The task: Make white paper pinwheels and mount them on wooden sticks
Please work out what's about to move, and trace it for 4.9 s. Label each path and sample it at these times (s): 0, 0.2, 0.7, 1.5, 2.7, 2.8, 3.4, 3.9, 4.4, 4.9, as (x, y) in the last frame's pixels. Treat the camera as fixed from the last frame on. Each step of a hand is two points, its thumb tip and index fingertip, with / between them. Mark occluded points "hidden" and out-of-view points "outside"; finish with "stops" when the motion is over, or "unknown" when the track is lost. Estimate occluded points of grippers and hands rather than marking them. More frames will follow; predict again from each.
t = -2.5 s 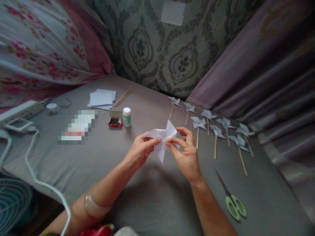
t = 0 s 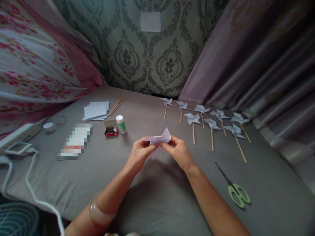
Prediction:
white paper pinwheel: (159, 140) (160, 140) (160, 141) (160, 141) (161, 146) (161, 146) (161, 147) (161, 147) (160, 143) (158, 144)

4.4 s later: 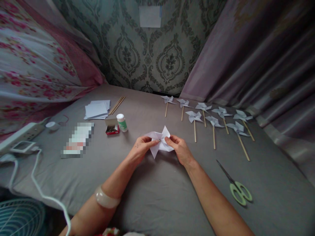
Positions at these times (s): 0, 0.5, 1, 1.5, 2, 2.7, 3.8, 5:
white paper pinwheel: (160, 141) (159, 142) (165, 144) (165, 151) stops
wooden stick: (115, 106) (115, 106) (115, 106) (115, 106) (115, 106) hidden (152, 111) (144, 142)
left hand: (161, 142)/(160, 140) (160, 140)/(160, 141) (140, 120)/(149, 139) (91, 99)/(93, 102) (107, 111)/(110, 110) unknown
right hand: (164, 138)/(163, 139) (162, 141)/(160, 140) (167, 138)/(164, 138) (183, 135)/(180, 131) (180, 137)/(179, 132) (180, 137)/(179, 132) (177, 133)/(174, 131) (174, 135)/(172, 139)

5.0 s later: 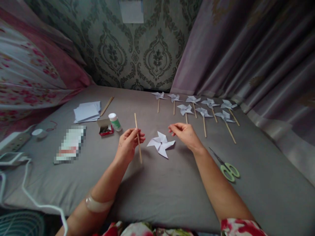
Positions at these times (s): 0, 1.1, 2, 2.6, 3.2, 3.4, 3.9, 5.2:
white paper pinwheel: (161, 144) (148, 156) (178, 129) (170, 128) (168, 129) (168, 129) (167, 128) (156, 123)
wooden stick: (138, 138) (139, 141) (144, 142) (154, 143) (154, 143) (154, 143) (154, 143) (147, 150)
left hand: (142, 129)/(141, 132) (144, 131)/(144, 134) (151, 134)/(150, 138) (160, 141)/(159, 146) (161, 142)/(160, 147) (161, 142)/(160, 147) (160, 141)/(160, 147) (156, 137)/(152, 141)
right hand: (167, 129)/(166, 133) (149, 155)/(151, 145) (173, 125)/(172, 129) (163, 123)/(166, 128) (162, 123)/(167, 128) (162, 122)/(166, 128) (164, 124)/(166, 128) (155, 122)/(154, 124)

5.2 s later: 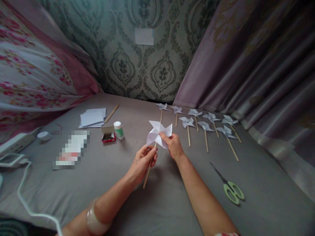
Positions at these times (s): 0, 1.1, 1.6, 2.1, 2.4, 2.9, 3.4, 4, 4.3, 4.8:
white paper pinwheel: (159, 134) (159, 138) (158, 140) (159, 138) (160, 138) (161, 138) (159, 139) (159, 141) (160, 144) (161, 147)
wooden stick: (150, 162) (149, 164) (148, 165) (149, 165) (149, 164) (149, 163) (145, 164) (146, 165) (150, 170) (151, 171)
left hand: (159, 148)/(155, 152) (159, 150)/(153, 154) (159, 151)/(152, 155) (158, 139)/(154, 140) (160, 140)/(157, 140) (162, 139)/(158, 141) (160, 139)/(155, 144) (159, 139)/(156, 145) (155, 140)/(151, 146) (155, 146)/(155, 145)
right hand: (159, 133)/(158, 135) (157, 136)/(156, 137) (155, 137)/(155, 140) (157, 136)/(155, 138) (158, 136)/(157, 138) (159, 136)/(158, 138) (156, 136)/(156, 139) (156, 138)/(156, 141) (158, 143)/(159, 145) (172, 142)/(166, 139)

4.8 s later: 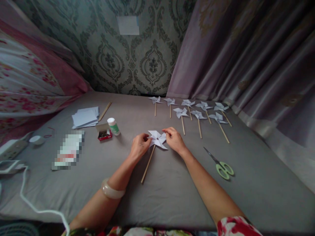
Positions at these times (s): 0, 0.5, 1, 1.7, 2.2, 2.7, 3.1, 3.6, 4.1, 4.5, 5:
white paper pinwheel: (157, 139) (156, 139) (157, 139) (158, 140) (158, 140) (157, 139) (157, 140) (157, 140) (158, 140) (164, 123) (166, 114)
wooden stick: (149, 162) (149, 163) (148, 164) (149, 164) (148, 163) (148, 163) (148, 164) (148, 163) (150, 163) (155, 145) (161, 138)
left hand: (151, 138)/(151, 137) (151, 141)/(152, 139) (152, 141)/(153, 140) (153, 142)/(152, 138) (158, 146)/(154, 138) (157, 145)/(154, 138) (157, 144)/(153, 138) (156, 145)/(149, 137) (150, 160)/(149, 163) (158, 146)/(155, 151) (163, 142)/(159, 146)
right hand: (167, 133)/(161, 131) (163, 138)/(158, 135) (163, 138)/(158, 136) (165, 137)/(160, 134) (163, 143)/(160, 136) (162, 141)/(161, 134) (162, 141)/(161, 134) (163, 140)/(161, 132) (168, 133)/(167, 129) (177, 124)/(175, 121) (171, 115)/(168, 115)

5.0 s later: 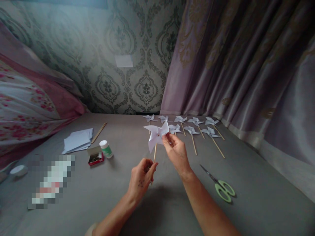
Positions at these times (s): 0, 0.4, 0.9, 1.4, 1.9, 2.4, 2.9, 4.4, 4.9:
white paper pinwheel: (158, 134) (160, 134) (163, 137) (158, 134) (159, 135) (160, 135) (159, 135) (138, 133) (148, 127)
wooden stick: (155, 159) (155, 158) (155, 156) (152, 156) (153, 157) (153, 157) (152, 157) (142, 154) (151, 144)
left hand: (157, 163)/(154, 168) (157, 163)/(155, 166) (154, 162)/(154, 163) (153, 161)/(153, 162) (154, 162)/(154, 163) (154, 161)/(155, 163) (154, 162)/(154, 163) (146, 155)/(145, 157) (142, 154)/(142, 154)
right hand: (162, 135)/(160, 135) (167, 135)/(162, 137) (183, 138)/(171, 126) (171, 151)/(162, 153) (170, 152)/(162, 147) (172, 150)/(165, 143) (174, 146)/(178, 128) (144, 168)/(144, 169) (151, 154)/(152, 155)

